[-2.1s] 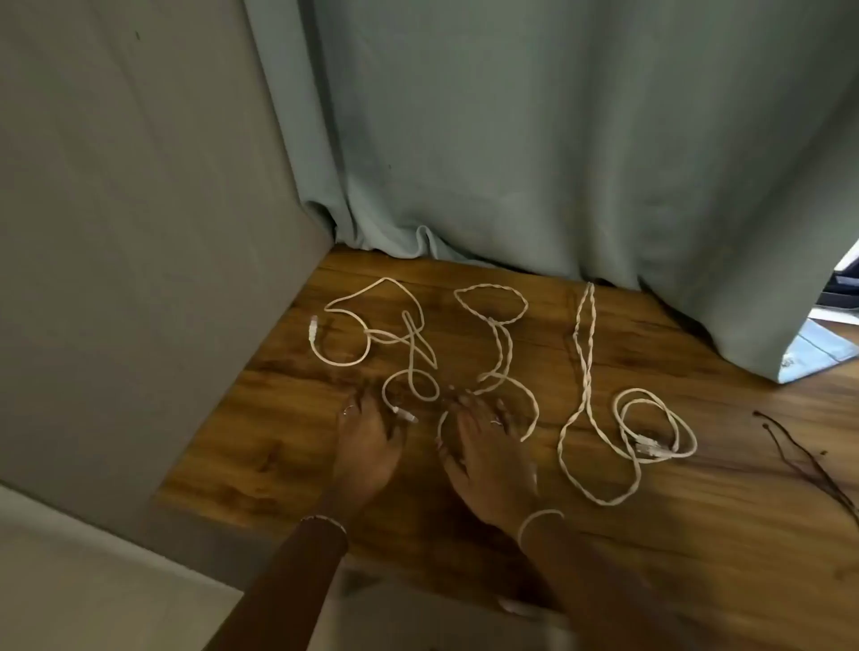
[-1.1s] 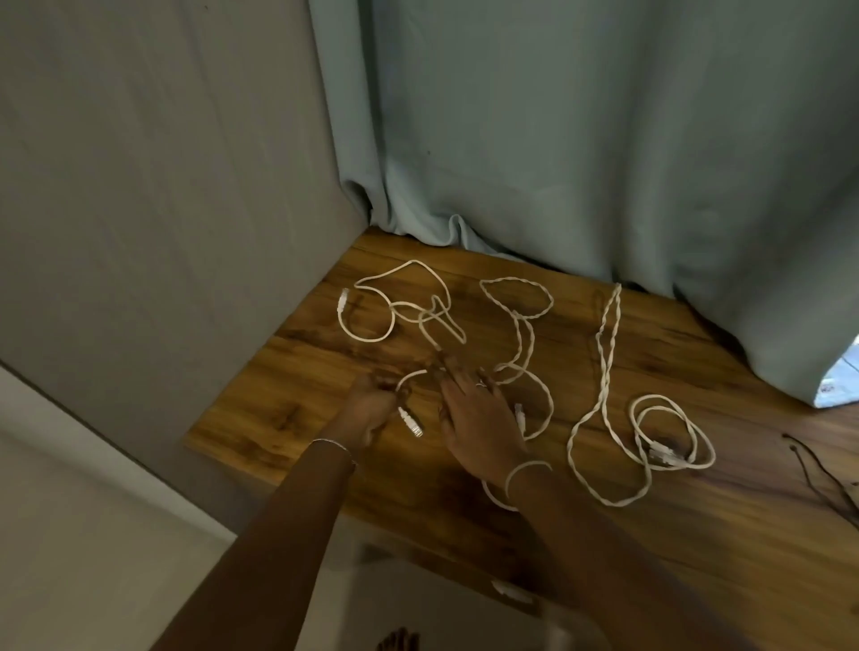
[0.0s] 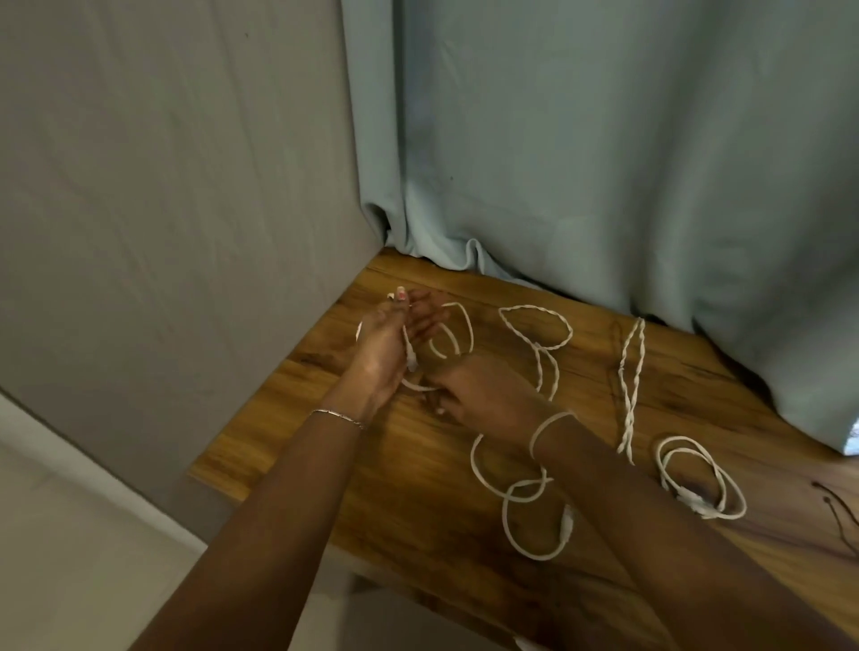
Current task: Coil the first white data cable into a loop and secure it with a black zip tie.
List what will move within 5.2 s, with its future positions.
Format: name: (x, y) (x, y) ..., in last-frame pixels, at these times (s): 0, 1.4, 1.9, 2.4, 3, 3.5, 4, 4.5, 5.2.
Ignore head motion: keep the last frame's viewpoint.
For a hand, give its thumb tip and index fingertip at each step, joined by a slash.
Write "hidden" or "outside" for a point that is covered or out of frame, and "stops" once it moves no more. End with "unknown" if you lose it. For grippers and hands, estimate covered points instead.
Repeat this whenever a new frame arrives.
smooth white data cable: (436, 338) (463, 352) (463, 359) (474, 344) (471, 354) (439, 353) (449, 344) (472, 328) (432, 416)
left hand: (404, 290)/(432, 296) (455, 344)/(473, 327) (457, 316)/(475, 325) (450, 285)/(487, 311) (466, 315)/(487, 320) (407, 253)/(434, 270) (440, 291)/(435, 321) (460, 300)/(458, 347) (385, 235)/(413, 259)
right hand: (425, 393)/(416, 389) (439, 289)/(448, 302) (440, 298)/(450, 306) (444, 283)/(443, 290) (448, 283)/(450, 289) (437, 340)/(427, 343) (436, 318)/(428, 314) (476, 277)/(474, 272) (424, 356)/(427, 364)

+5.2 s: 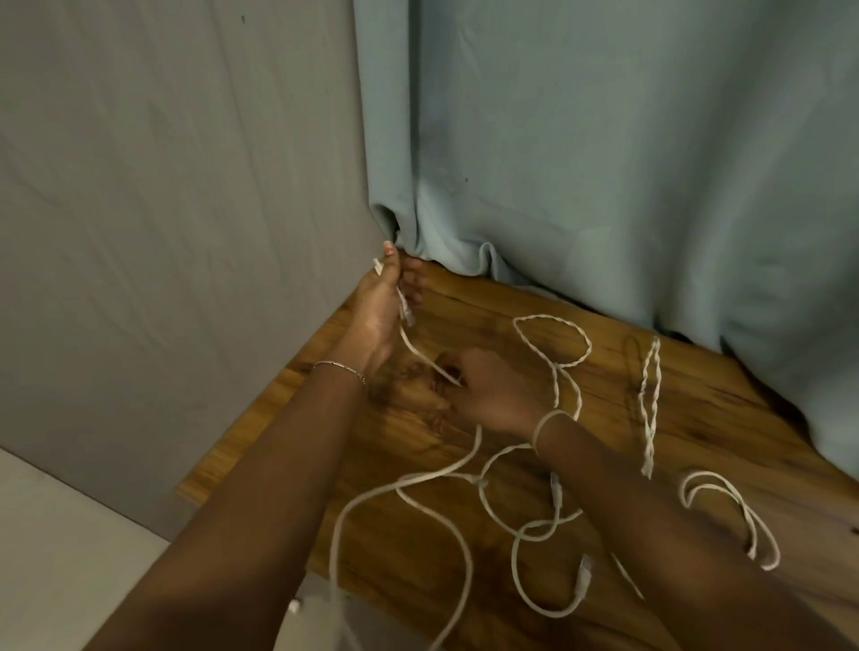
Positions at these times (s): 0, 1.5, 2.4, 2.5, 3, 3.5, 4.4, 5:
smooth white data cable: (436, 443) (402, 273) (451, 302) (450, 291) (458, 299) (465, 312) (437, 292) (460, 313)
left hand: (392, 244)/(422, 271) (391, 220)/(409, 234) (439, 236)/(471, 272) (444, 233)/(468, 265) (466, 242)/(468, 274) (469, 270)/(469, 315) (427, 236)/(448, 263) (461, 262)/(483, 316)
right hand: (431, 379)/(433, 386) (404, 317)/(402, 315) (465, 277)/(457, 286) (467, 296)/(453, 305) (456, 342)/(455, 351) (489, 284)/(482, 280) (441, 379)/(442, 365) (466, 274)/(475, 278)

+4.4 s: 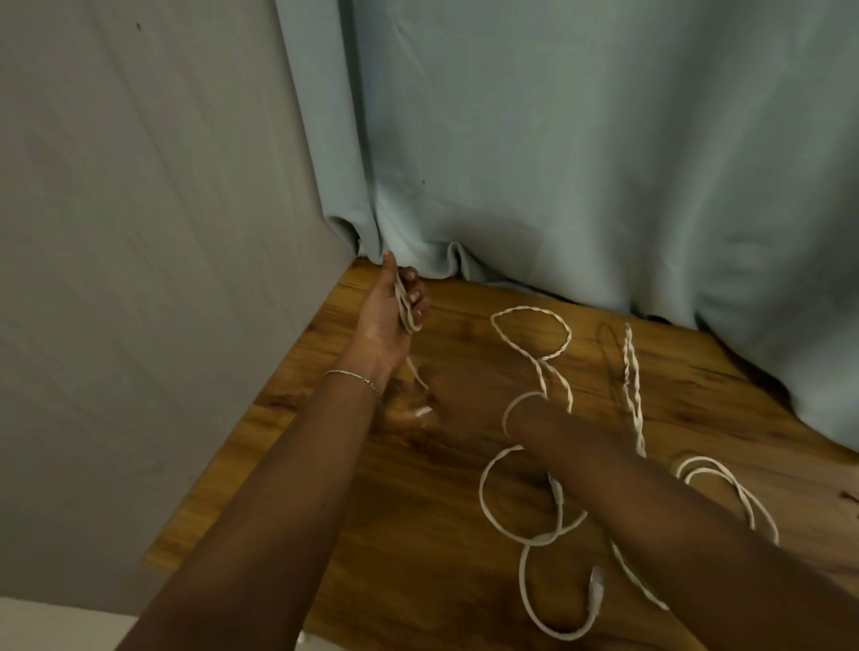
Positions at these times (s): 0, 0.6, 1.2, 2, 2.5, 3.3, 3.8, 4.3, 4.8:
smooth white data cable: (407, 309) (433, 330) (409, 315) (412, 335) (422, 349) (436, 351) (437, 358) (435, 350) (442, 338)
left hand: (388, 250)/(415, 277) (428, 275)/(458, 330) (387, 255)/(417, 290) (407, 275)/(447, 336) (417, 268)/(465, 339) (429, 266)/(468, 347) (408, 271)/(454, 336) (425, 269)/(427, 335) (454, 327)/(449, 305)
right hand: (421, 400)/(421, 384) (435, 287)/(445, 290) (443, 336)/(422, 312) (403, 356)/(408, 341) (402, 355)/(423, 326) (422, 334)/(425, 330) (428, 330)/(429, 315) (449, 312)/(456, 314) (470, 306)/(471, 299)

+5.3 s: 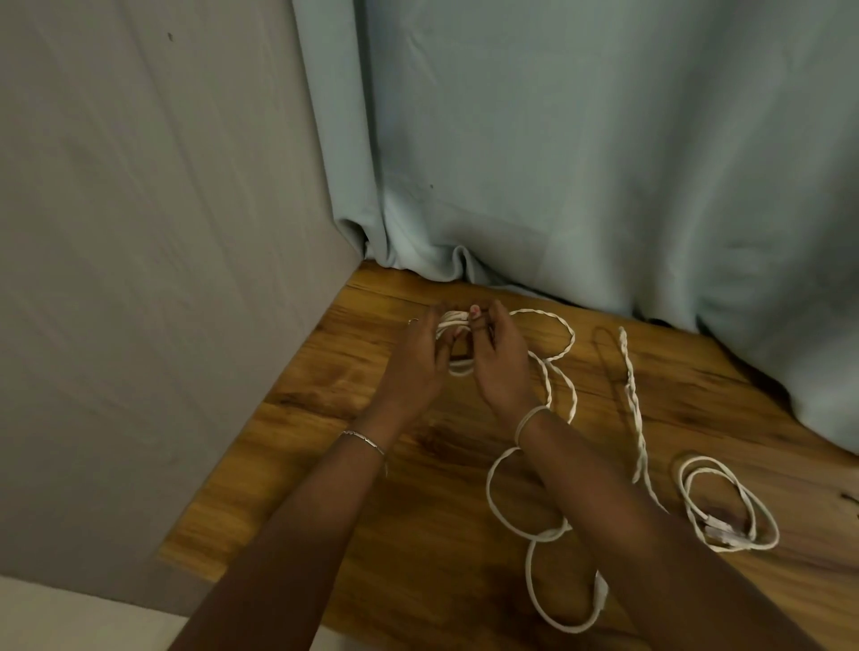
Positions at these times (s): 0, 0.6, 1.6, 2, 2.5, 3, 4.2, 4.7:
smooth white data cable: (456, 341) (463, 349) (528, 410) (592, 455) (707, 513) (806, 564) (755, 524) (676, 467)
black zip tie: hidden hidden outside outside outside outside outside (834, 457)
left hand: (456, 326)/(460, 309) (458, 335)/(456, 316) (518, 377)/(521, 384) (588, 414)/(584, 413) (697, 467)/(691, 466) (792, 516)/(781, 510) (733, 475)/(724, 475) (663, 426)/(650, 432)
right hand: (474, 310)/(463, 313) (477, 327)/(471, 321) (540, 392)/(538, 370) (603, 432)/(606, 419) (742, 496)/(757, 481) outside outside outside

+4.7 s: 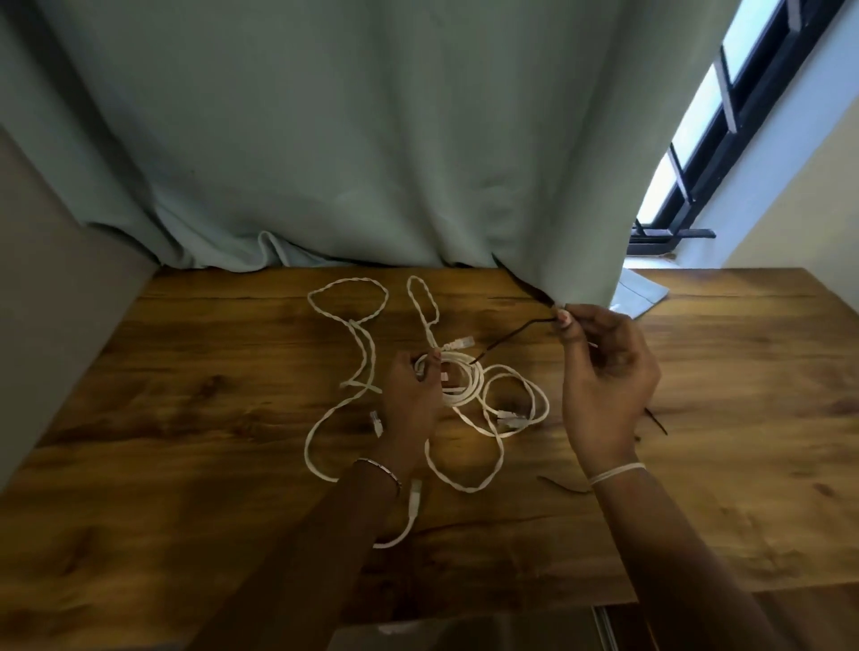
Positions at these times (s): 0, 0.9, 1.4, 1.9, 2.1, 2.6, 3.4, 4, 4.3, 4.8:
smooth white data cable: (452, 377) (366, 353) (384, 349) (388, 354) (382, 350) (377, 367) (374, 373) (375, 371) (376, 373) (376, 378)
black zip tie: (521, 329) (372, 373) (382, 362) (362, 324) (353, 320) (391, 341) (384, 343) (384, 343) (382, 344) (385, 350)
left hand: (434, 347)/(430, 355) (345, 328)/(343, 327) (367, 335)/(368, 330) (370, 339)/(375, 338) (364, 337)/(355, 332) (366, 340)/(366, 329) (373, 342)/(369, 335) (370, 343)/(365, 335) (374, 343)/(367, 336) (381, 344)/(373, 337)
right hand: (564, 316)/(574, 308) (385, 394)/(377, 388) (391, 388)/(382, 376) (382, 393)/(372, 380) (385, 385)/(379, 374) (398, 345)/(392, 337) (390, 339)/(386, 326) (390, 340)/(385, 324) (386, 342)/(378, 327) (383, 345)/(378, 331)

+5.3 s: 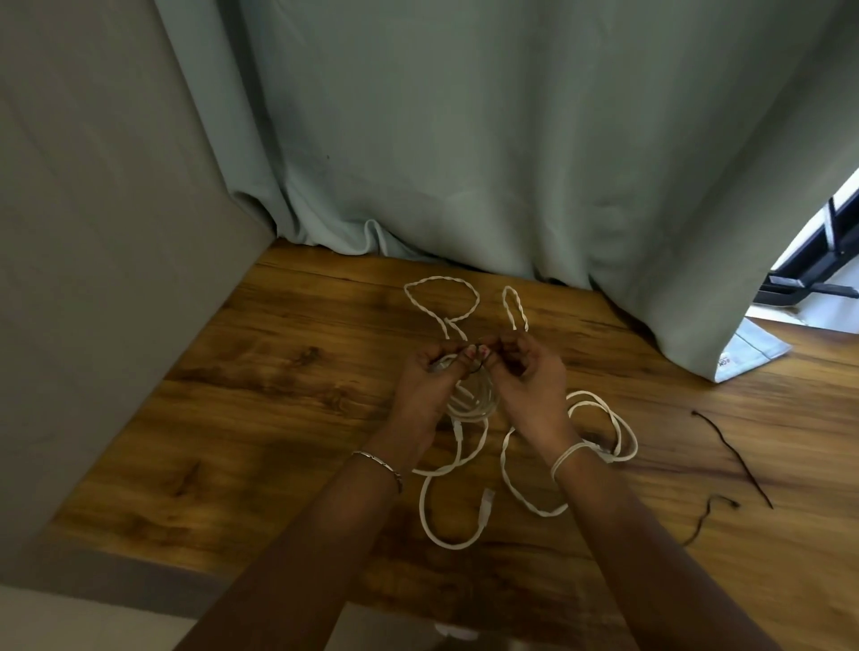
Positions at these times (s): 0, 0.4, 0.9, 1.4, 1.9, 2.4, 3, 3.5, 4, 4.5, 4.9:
smooth white data cable: (470, 388) (457, 391) (443, 396) (400, 382) (378, 377) (382, 372) (381, 354) (390, 363) (397, 357) (403, 358) (404, 351)
black zip tie: (479, 361) (468, 364) (449, 359) (407, 344) (384, 344) (384, 335) (385, 328) (394, 316) (402, 308) (404, 307) (409, 308)
left hand: (478, 347)/(476, 344) (468, 353)/(466, 350) (445, 355)/(447, 354) (406, 338)/(406, 340) (385, 327)/(391, 327) (385, 324)/(387, 325) (386, 302)/(386, 304) (392, 321)/(390, 325) (398, 314)/(395, 325) (402, 324)/(406, 319) (407, 336)/(406, 322)
right hand: (484, 352)/(482, 340) (475, 351)/(472, 341) (459, 341)/(457, 338) (416, 320)/(410, 312) (396, 315)/(390, 304) (390, 283)/(387, 280) (388, 294)/(391, 293) (401, 276)/(407, 274) (410, 275)/(417, 278) stops

